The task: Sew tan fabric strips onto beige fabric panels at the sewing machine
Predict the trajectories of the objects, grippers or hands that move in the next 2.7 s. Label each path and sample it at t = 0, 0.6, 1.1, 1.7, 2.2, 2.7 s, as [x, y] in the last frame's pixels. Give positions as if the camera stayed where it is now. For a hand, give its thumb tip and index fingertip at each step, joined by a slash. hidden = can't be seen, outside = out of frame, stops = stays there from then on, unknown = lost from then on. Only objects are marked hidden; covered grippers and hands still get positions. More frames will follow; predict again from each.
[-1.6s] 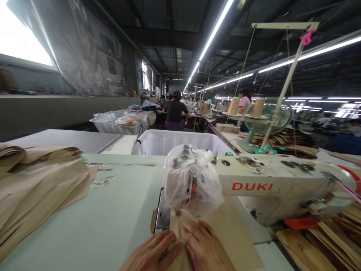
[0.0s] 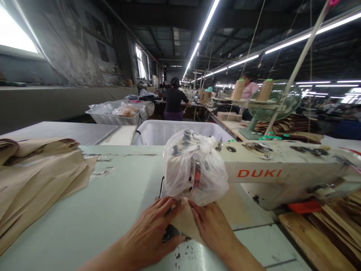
beige fabric panel: [223, 209] [223, 208] [203, 243] [237, 230] [236, 217] [233, 216]
left hand: [180, 237]/[187, 203] [182, 238]/[189, 205] [170, 227]/[179, 207] [170, 234]/[180, 209] [173, 229]/[182, 208] [172, 227]/[184, 207]
right hand: [196, 209]/[186, 199] [194, 205]/[185, 194] [193, 207]/[187, 193] [186, 220]/[184, 202] [187, 221]/[184, 202] [184, 219]/[182, 201]

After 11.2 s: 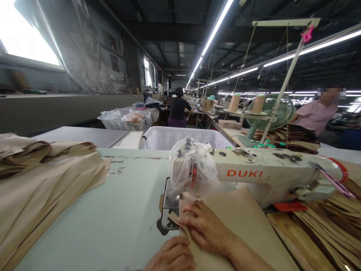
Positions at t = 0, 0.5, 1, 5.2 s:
beige fabric panel: [232, 230] [234, 236] [231, 234] [223, 246]
tan fabric strip: [180, 224] [185, 227] [185, 228] [190, 254]
right hand: [191, 228]/[177, 223] [195, 224]/[184, 221] [192, 214]/[185, 213] outside

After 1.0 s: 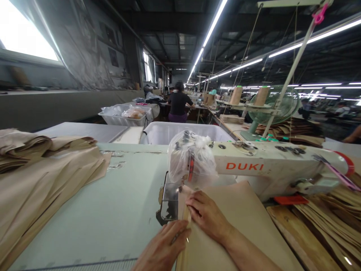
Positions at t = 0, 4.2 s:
beige fabric panel: [230, 226] [221, 237]
tan fabric strip: [184, 220] [188, 244]
left hand: [179, 243]/[193, 235] outside
right hand: [191, 207]/[184, 205] outside

